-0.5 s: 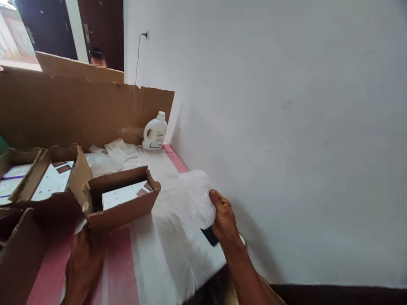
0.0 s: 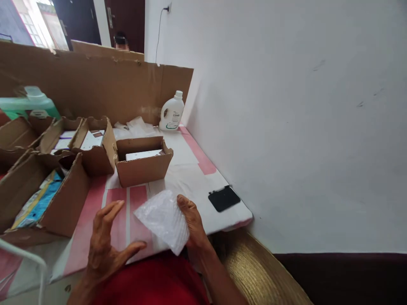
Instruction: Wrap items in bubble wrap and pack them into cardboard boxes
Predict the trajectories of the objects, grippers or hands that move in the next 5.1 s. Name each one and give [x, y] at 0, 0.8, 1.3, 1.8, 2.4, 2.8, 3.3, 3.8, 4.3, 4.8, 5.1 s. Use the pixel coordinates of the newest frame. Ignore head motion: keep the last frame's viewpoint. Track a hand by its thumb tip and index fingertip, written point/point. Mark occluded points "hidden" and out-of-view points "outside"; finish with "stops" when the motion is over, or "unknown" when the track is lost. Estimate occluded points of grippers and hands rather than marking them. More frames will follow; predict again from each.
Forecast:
clear bubble wrap sheet: [164, 219] [139, 213] [134, 205] [130, 217] [138, 220] [146, 224] [143, 212] [139, 219] [141, 220] [147, 217] [143, 223]
left hand: [140, 234]/[123, 204] [124, 208]/[122, 214] [103, 211]/[105, 224] [126, 242]/[127, 240] [128, 212]/[131, 210] [137, 197]/[141, 190] [122, 236]/[114, 212] [121, 232]/[112, 209] [147, 189]/[148, 179] [135, 212]/[135, 196] [105, 266]/[114, 239]
right hand: [179, 197]/[177, 210] [154, 214]/[160, 224] [170, 210]/[175, 212] [174, 218]/[176, 209] [172, 219]/[176, 226] [182, 219]/[186, 225] [85, 250]/[96, 216] [168, 204]/[177, 189] [175, 202]/[181, 189] [178, 247]/[179, 211] [191, 240]/[181, 224]

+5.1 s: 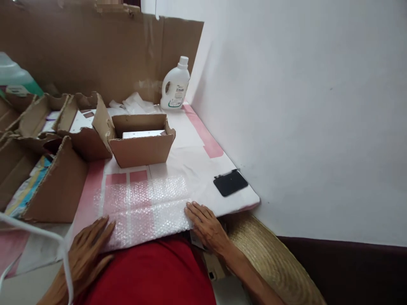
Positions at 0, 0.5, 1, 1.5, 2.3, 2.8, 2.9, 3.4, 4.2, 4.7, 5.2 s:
clear bubble wrap sheet: [142, 210] [143, 213] [141, 205] [142, 204] [137, 206] [136, 204] [137, 203] [137, 205] [139, 202] [158, 197] [159, 195]
left hand: [107, 250]/[114, 226] [91, 240]/[99, 229] [96, 217]/[95, 218] [96, 216]/[94, 212] [132, 232]/[134, 212] [133, 231]/[136, 211] [133, 231]/[135, 211] [109, 230]/[104, 213] [101, 223]/[94, 232] [150, 206]/[145, 210] [150, 210]/[150, 208]
right hand: [193, 224]/[183, 209] [194, 214]/[187, 209] [189, 199]/[189, 204] [184, 190]/[187, 199] [181, 193]/[184, 193] [158, 225]/[168, 196] [167, 218]/[180, 192] [147, 230]/[152, 203] [126, 236]/[129, 214] [131, 233]/[132, 228] [150, 227]/[146, 219]

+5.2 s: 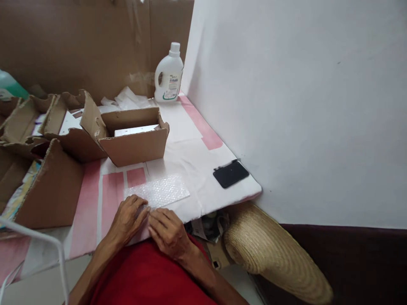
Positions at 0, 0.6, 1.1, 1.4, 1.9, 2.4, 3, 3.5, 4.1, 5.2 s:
open cardboard box with white product carton: [134, 136] [134, 136] [134, 136] [134, 136] [134, 136] [134, 136] [134, 136] [134, 136] [134, 136] [157, 127]
clear bubble wrap sheet: [156, 193] [155, 195] [165, 190] [165, 194] [166, 198] [167, 198] [169, 191] [138, 139] [139, 135] [241, 118]
left hand: [148, 208]/[149, 206] [134, 210]/[126, 211] [158, 203]/[156, 196] [164, 208]/[170, 196] [162, 213]/[169, 204] [155, 195]/[149, 193] [143, 175]/[141, 174] [104, 130]/[116, 128] [130, 145]/[127, 143] [135, 144]/[127, 134]
right hand: [149, 226]/[144, 218] [148, 217]/[150, 206] [168, 205]/[166, 210] [170, 204]/[171, 214] [166, 194]/[167, 180] [179, 188]/[178, 184] [171, 172]/[172, 176] [148, 121]/[131, 120] [128, 137]/[137, 144] [176, 143]/[182, 134]

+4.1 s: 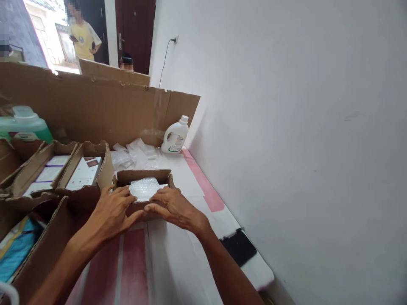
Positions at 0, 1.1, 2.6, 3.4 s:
open cardboard box with white product carton: [143, 195] [171, 195] [240, 199] [237, 203]
clear bubble wrap sheet: [146, 188] [244, 193] stops
left hand: [142, 212]/[138, 205] [148, 212]/[139, 193] [229, 186]/[220, 172] [151, 231]/[145, 219]
right hand: [144, 207]/[150, 211] [188, 216]/[192, 202] [246, 224]/[248, 219] [169, 219]/[166, 213]

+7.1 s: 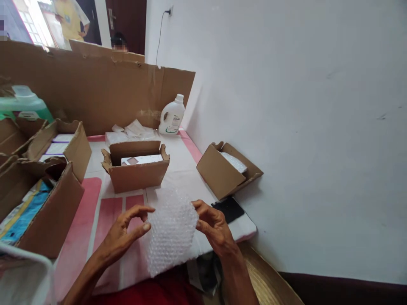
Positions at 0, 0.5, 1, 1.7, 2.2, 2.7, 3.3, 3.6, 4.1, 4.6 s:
clear bubble wrap sheet: [172, 230] [159, 208] [156, 233] [138, 238] [139, 237] [134, 239] [136, 243] [136, 242] [146, 235] [143, 234]
left hand: [149, 223]/[152, 214] [135, 225]/[144, 226] [130, 264]/[140, 263] [101, 249]/[103, 227] [135, 240]/[131, 248] [120, 244]/[119, 245] [125, 256]/[130, 259] [126, 275]/[132, 275] [114, 250]/[116, 230] [126, 250]/[118, 223]
right hand: [194, 222]/[196, 224] [186, 209]/[183, 207] [134, 264]/[133, 256] [162, 234]/[160, 240] [144, 255]/[150, 252] [141, 251]/[155, 253] [150, 235]/[153, 243] [145, 209]/[149, 213] [98, 264]/[110, 225] [167, 216]/[174, 198]

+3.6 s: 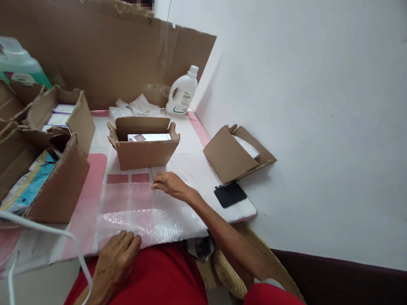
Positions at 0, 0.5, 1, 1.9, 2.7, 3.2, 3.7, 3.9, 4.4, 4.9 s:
clear bubble wrap sheet: [143, 216] [153, 210] [149, 209] [150, 220] [149, 204] [144, 204] [145, 204] [141, 204] [143, 203] [145, 205]
left hand: [134, 242]/[139, 243] [122, 222]/[123, 204] [133, 222]/[125, 198] [94, 243]/[107, 229] [106, 210]/[104, 207] [106, 210]/[101, 198] [135, 232]/[141, 214] [135, 231]/[141, 213] [136, 231]/[143, 212] [131, 232]/[137, 215]
right hand: [151, 187]/[155, 190] [108, 232]/[118, 199] [172, 194]/[180, 178] [196, 228]/[190, 217] [192, 201]/[193, 211] [188, 195]/[194, 208] [194, 195]/[195, 203] [175, 208]/[174, 199] [174, 224]/[189, 200] [193, 203]/[193, 194]

